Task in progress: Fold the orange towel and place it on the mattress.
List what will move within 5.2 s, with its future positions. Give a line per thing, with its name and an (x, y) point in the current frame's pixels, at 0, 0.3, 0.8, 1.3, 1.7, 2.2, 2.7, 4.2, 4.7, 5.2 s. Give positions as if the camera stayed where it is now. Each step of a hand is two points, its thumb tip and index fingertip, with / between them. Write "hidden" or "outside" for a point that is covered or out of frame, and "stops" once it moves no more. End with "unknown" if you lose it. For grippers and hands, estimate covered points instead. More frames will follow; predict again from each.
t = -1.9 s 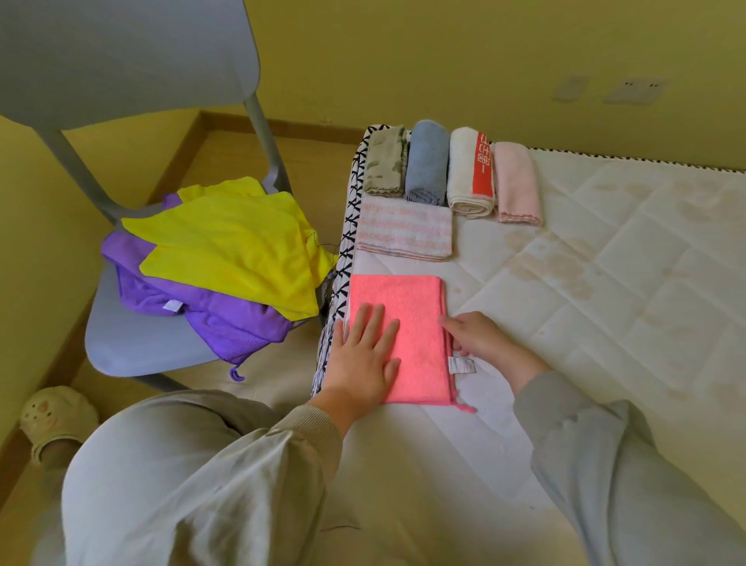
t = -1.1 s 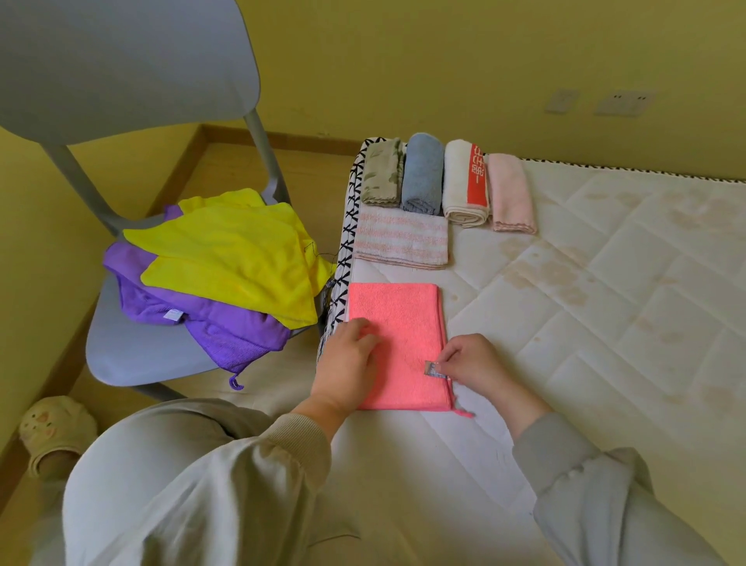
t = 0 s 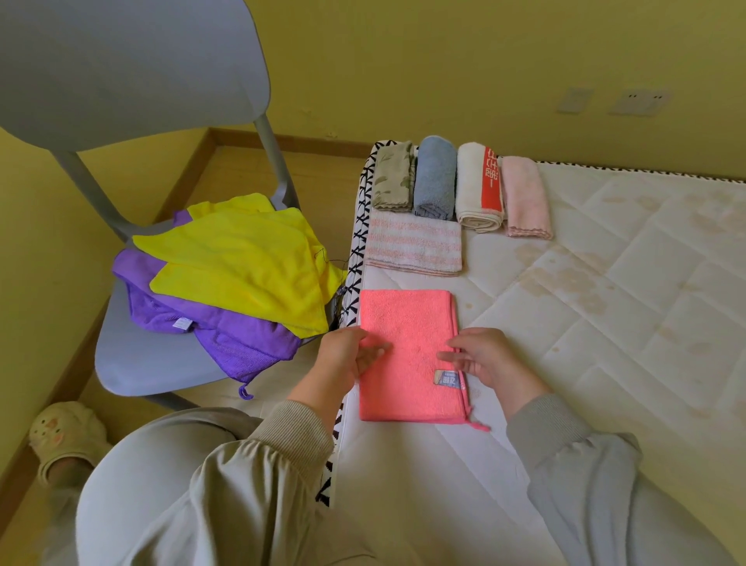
coral-orange towel: (410, 356) (409, 351) (413, 373) (410, 376) (411, 375) (413, 377) (412, 381) (411, 383) (420, 364) (432, 250)
left hand: (368, 341)/(378, 338) (365, 338)/(369, 332) (345, 318)/(364, 347) (371, 365)/(371, 334) (379, 356)/(358, 339) (375, 388)/(375, 344) (360, 383)/(366, 331) (388, 373)/(360, 357) (380, 345)/(375, 346) (396, 319)/(389, 296)
right hand: (448, 349)/(449, 339) (447, 348)/(446, 342) (452, 358)/(442, 346) (455, 341)/(456, 344) (446, 348)/(456, 377) (452, 378)/(455, 374) (452, 391)/(448, 376) (428, 355)/(437, 360) (436, 350)/(426, 352) (448, 242)/(446, 235)

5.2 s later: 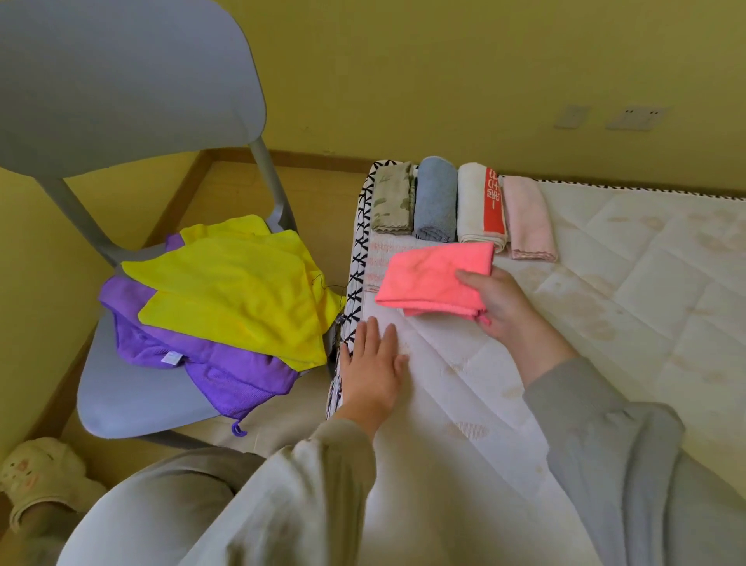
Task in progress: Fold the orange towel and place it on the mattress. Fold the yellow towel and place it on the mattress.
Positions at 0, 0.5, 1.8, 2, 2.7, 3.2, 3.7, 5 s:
coral-orange towel: (435, 278) (402, 243) (434, 364) stops
yellow towel: (235, 291) (235, 291) (235, 291) (235, 291) (219, 281) (228, 239) (215, 327) (196, 406)
left hand: (399, 352)/(390, 323) (397, 364)/(391, 331) (319, 353)/(334, 336) (256, 365)/(271, 342) (263, 346)/(253, 308) (245, 264)/(209, 249) (110, 217)/(151, 218) (4, 259)/(17, 269)
right hand: (451, 271)/(449, 263) (436, 258)/(441, 258) (379, 294)/(378, 258) (312, 324)/(312, 286) (287, 304)/(294, 311) (218, 176)/(216, 186) (272, 119)/(220, 119) (300, 296)/(174, 286)

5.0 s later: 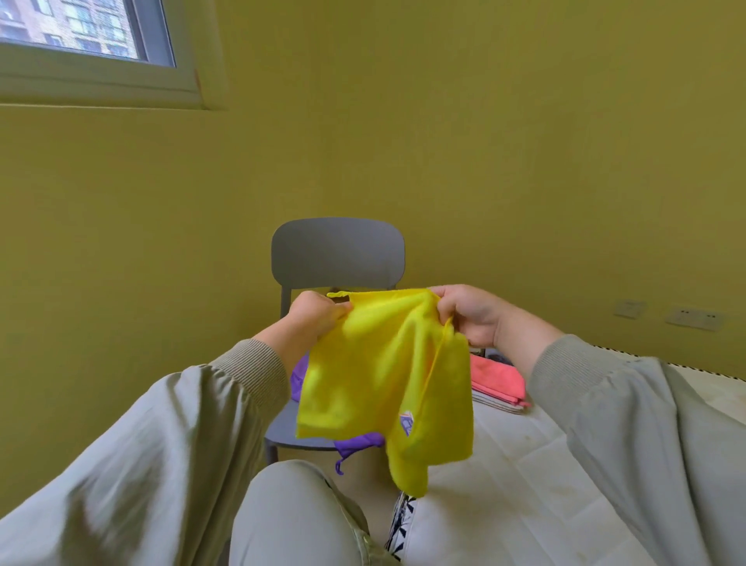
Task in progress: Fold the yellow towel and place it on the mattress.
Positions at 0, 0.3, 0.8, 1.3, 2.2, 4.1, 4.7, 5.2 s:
yellow towel: (390, 368) (395, 346) (414, 333) (394, 367) (373, 477) (340, 500) (346, 522) (326, 506)
left hand: (351, 301)/(338, 308) (349, 288)/(361, 301) (411, 342)/(394, 325) (410, 323)/(408, 328) (383, 346)/(394, 347) (343, 518)/(347, 517) (337, 537)/(339, 527) (313, 548)/(317, 530)
right hand: (445, 326)/(410, 313) (437, 283)/(417, 262) (451, 275)/(428, 254) (435, 264)/(430, 255) (418, 367)/(421, 354) unknown

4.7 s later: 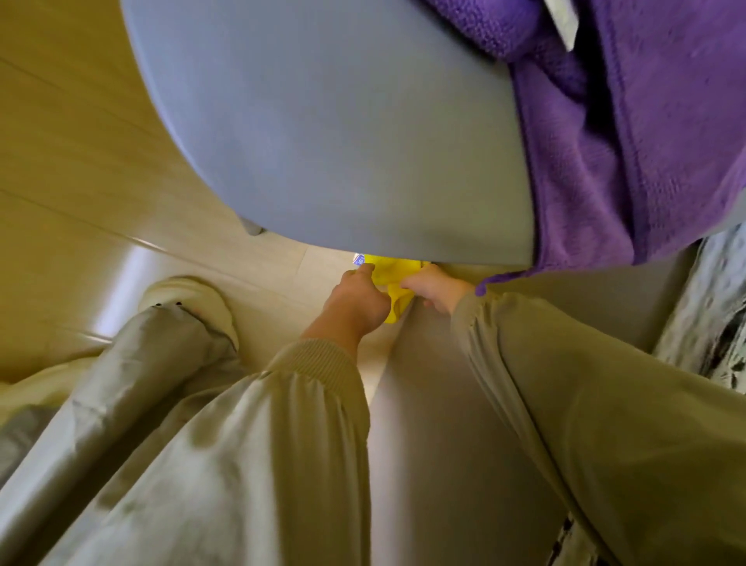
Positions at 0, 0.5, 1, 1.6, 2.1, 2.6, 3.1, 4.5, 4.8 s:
yellow towel: (394, 278) (370, 267) (445, 429) hidden hidden hidden hidden hidden hidden
left hand: (377, 295)/(368, 265) (342, 317)/(336, 274) (413, 363)/(383, 339) unknown
right hand: (404, 287)/(408, 280) (380, 312)/(374, 304) (419, 329)/(442, 352) unknown

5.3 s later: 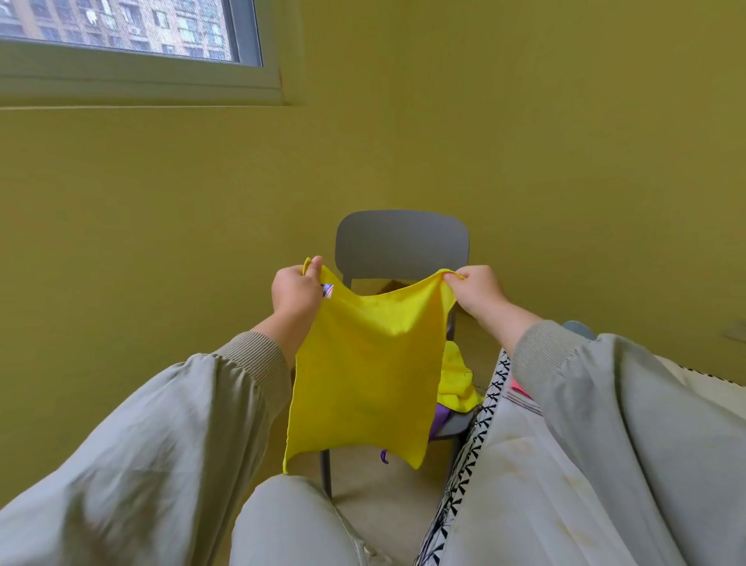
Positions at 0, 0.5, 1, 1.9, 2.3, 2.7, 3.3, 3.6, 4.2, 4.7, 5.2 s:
yellow towel: (371, 373) (451, 369) (560, 469) (547, 484) (547, 477) (549, 479) (549, 476) (561, 419) (560, 448) (556, 464) (552, 467)
left hand: (314, 257)/(308, 285) (426, 252)/(420, 281) (486, 316)/(471, 335) (490, 359)/(477, 367) (486, 358)/(473, 378) (482, 358)/(470, 371) (480, 344)/(481, 357) (491, 318)/(493, 324) (490, 436)/(490, 428) (475, 475)/(481, 470) (476, 464)/(461, 454)
right hand: (446, 275)/(458, 287) (504, 272)/(521, 270) (631, 342)/(653, 349) (623, 389)/(619, 398) (619, 384)/(616, 394) (620, 385)/(614, 390) (631, 366)/(615, 379) (651, 336)/(644, 341) (659, 496)/(664, 486) (663, 545)/(653, 533) (647, 524)/(654, 544)

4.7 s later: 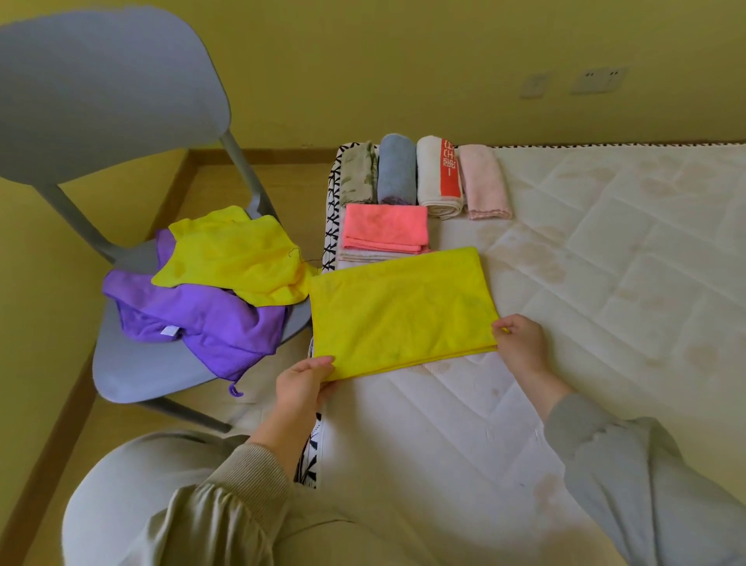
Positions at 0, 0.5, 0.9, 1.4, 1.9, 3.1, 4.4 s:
yellow towel: (403, 312) (402, 315) (402, 322) (403, 323) (409, 323) (355, 301) (269, 273)
left hand: (331, 367)/(334, 361) (328, 355)/(312, 350) (318, 352)/(294, 319) (386, 304)/(375, 277) (374, 307)/(356, 279) (334, 209)/(334, 200) (182, 154)/(190, 161)
right hand: (497, 332)/(490, 327) (485, 321)/(491, 333) (498, 334)/(503, 317) (411, 296)/(420, 271) (459, 281)/(480, 259) (336, 219)/(346, 218) (335, 188)/(374, 199)

